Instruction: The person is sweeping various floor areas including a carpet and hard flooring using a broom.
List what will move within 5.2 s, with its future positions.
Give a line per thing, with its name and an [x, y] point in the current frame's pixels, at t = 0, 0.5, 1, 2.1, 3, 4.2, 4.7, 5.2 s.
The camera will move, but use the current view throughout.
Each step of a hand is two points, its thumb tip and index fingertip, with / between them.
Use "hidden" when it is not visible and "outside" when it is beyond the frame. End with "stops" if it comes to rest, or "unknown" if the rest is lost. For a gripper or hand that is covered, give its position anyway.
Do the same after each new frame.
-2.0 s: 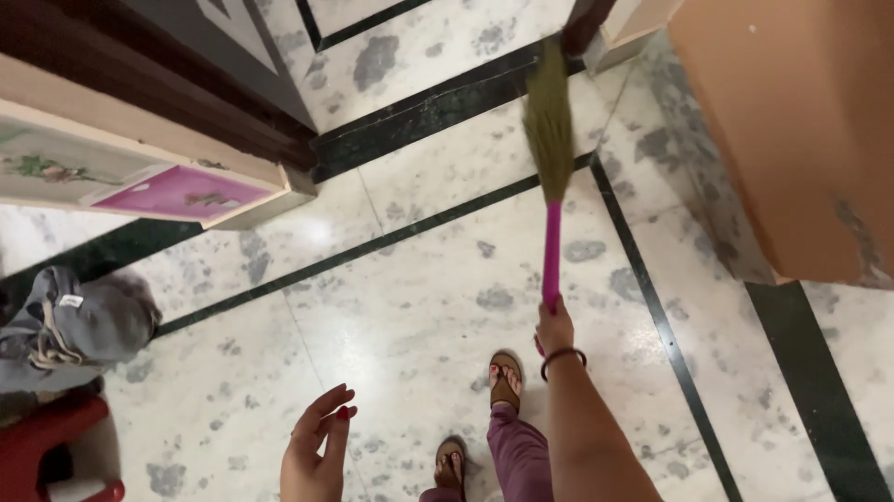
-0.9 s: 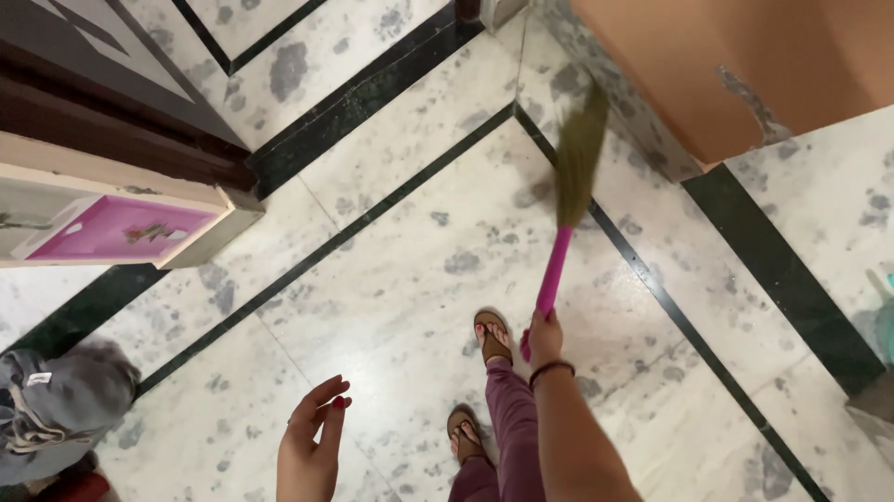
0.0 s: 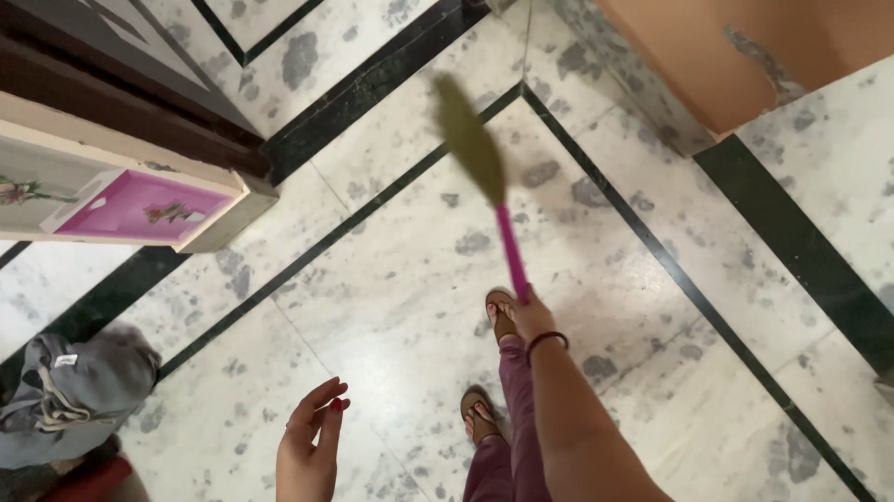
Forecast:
grass broom with pink handle: [500, 206] [636, 268] [455, 281] [682, 236] [627, 331] [593, 309] [518, 275] [729, 360]
left hand: [336, 405]/[336, 383] [347, 369]/[348, 351] [378, 345]/[382, 323] [548, 362]/[551, 341] [625, 352]/[627, 324] [478, 363]/[476, 337] [348, 441]/[351, 411] [412, 400]/[420, 369]
right hand: [514, 297]/[525, 284] [598, 349]/[605, 341] [513, 380]/[513, 346] [654, 353]/[671, 340] [648, 437]/[658, 413] [647, 440]/[651, 408] [555, 348]/[557, 335] [717, 450]/[712, 451]

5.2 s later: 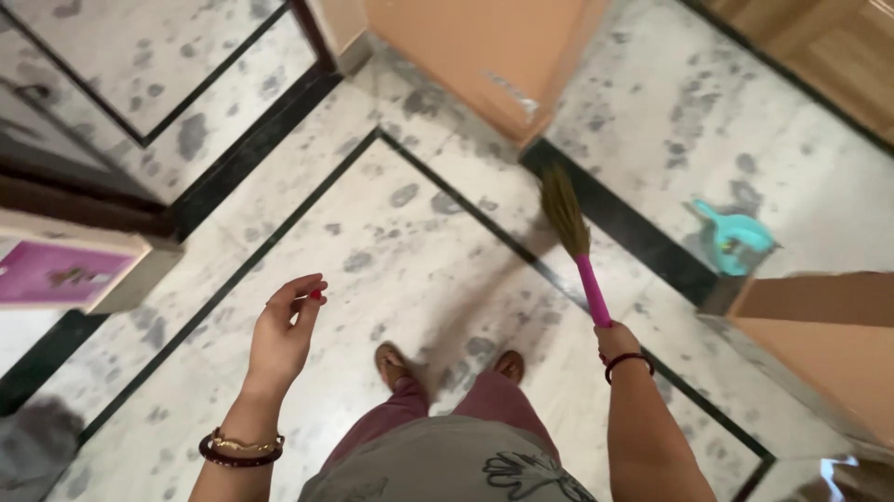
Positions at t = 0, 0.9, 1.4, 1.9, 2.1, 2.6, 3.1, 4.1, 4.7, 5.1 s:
grass broom with pink handle: [583, 258] [748, 251] [709, 196] [746, 218] [719, 243] [751, 372] [771, 329] [681, 252] [460, 204] [349, 190]
left hand: [315, 298]/[319, 278] [624, 266]/[627, 258] [721, 228]/[692, 237] [748, 257]/[751, 270] [726, 195]/[718, 205] [651, 58]/[653, 69] [683, 108]/[675, 82] [505, 151]/[511, 142] [248, 242]/[256, 229] [192, 276]/[200, 264]
right hand: [596, 328]/[595, 333] [730, 378]/[716, 399] [762, 355]/[735, 370] [742, 260]/[788, 237] [730, 270]/[750, 266] [736, 395]/[749, 421] [752, 343]/[749, 371] [674, 278]/[672, 283] [461, 200]/[460, 205] [377, 180]/[364, 196]

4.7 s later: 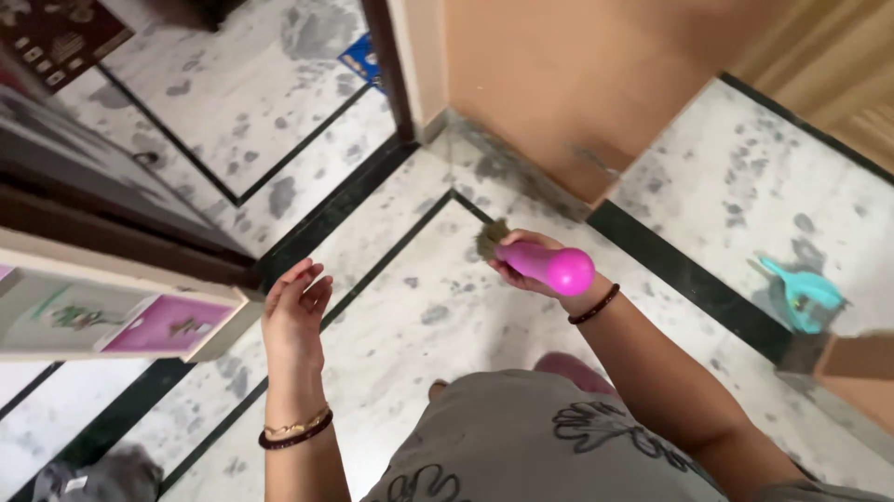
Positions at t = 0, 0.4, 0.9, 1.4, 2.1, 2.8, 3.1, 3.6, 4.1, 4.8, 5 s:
grass broom with pink handle: [508, 251] [401, 230] [370, 131] [328, 101] [336, 63] [341, 108] [376, 129] [333, 94] [269, 105] [266, 115] [302, 86]
left hand: [303, 276]/[311, 263] [243, 302]/[252, 290] [224, 242]/[232, 232] [195, 149]/[204, 145] [165, 129]/[174, 129] [216, 101]/[225, 103] [215, 97]/[224, 100] [204, 89]/[212, 92] [188, 97]/[195, 99] [196, 94]/[203, 97] [183, 100]/[190, 103]
right hand: [511, 248]/[508, 252] [431, 223]/[415, 237] [388, 139]/[380, 160] [351, 116]/[350, 123] [350, 116]/[350, 125] [365, 163]/[375, 165] [367, 172]/[372, 182] [343, 151]/[352, 154] [314, 158]/[322, 157] [318, 156]/[323, 154] [335, 140]/[344, 140]

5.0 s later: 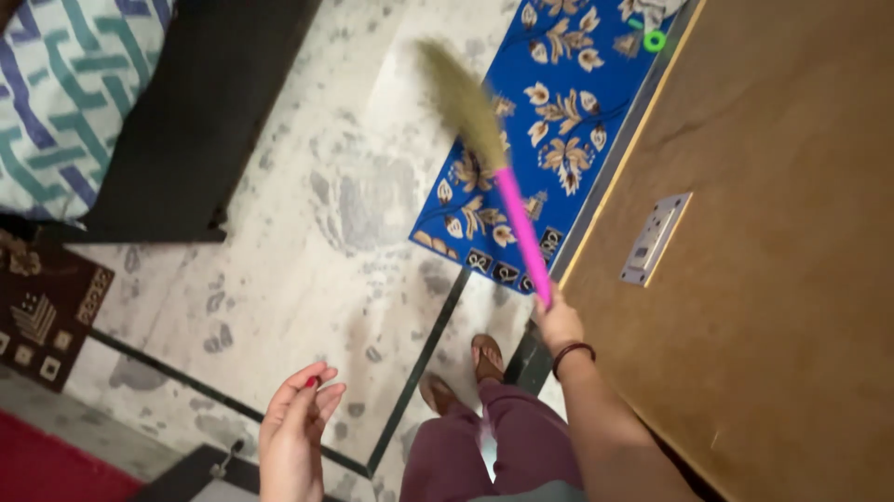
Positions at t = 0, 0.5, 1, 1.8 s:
grass broom with pink handle: [503, 172] [497, 217] [506, 192] [497, 214]
left hand: [309, 386]/[321, 368] [322, 345]/[333, 332] [310, 297]/[322, 286] [321, 291]/[331, 281]
right hand: [537, 296]/[551, 280] [538, 306]/[548, 292] [522, 286]/[531, 276] [525, 305]/[540, 291]

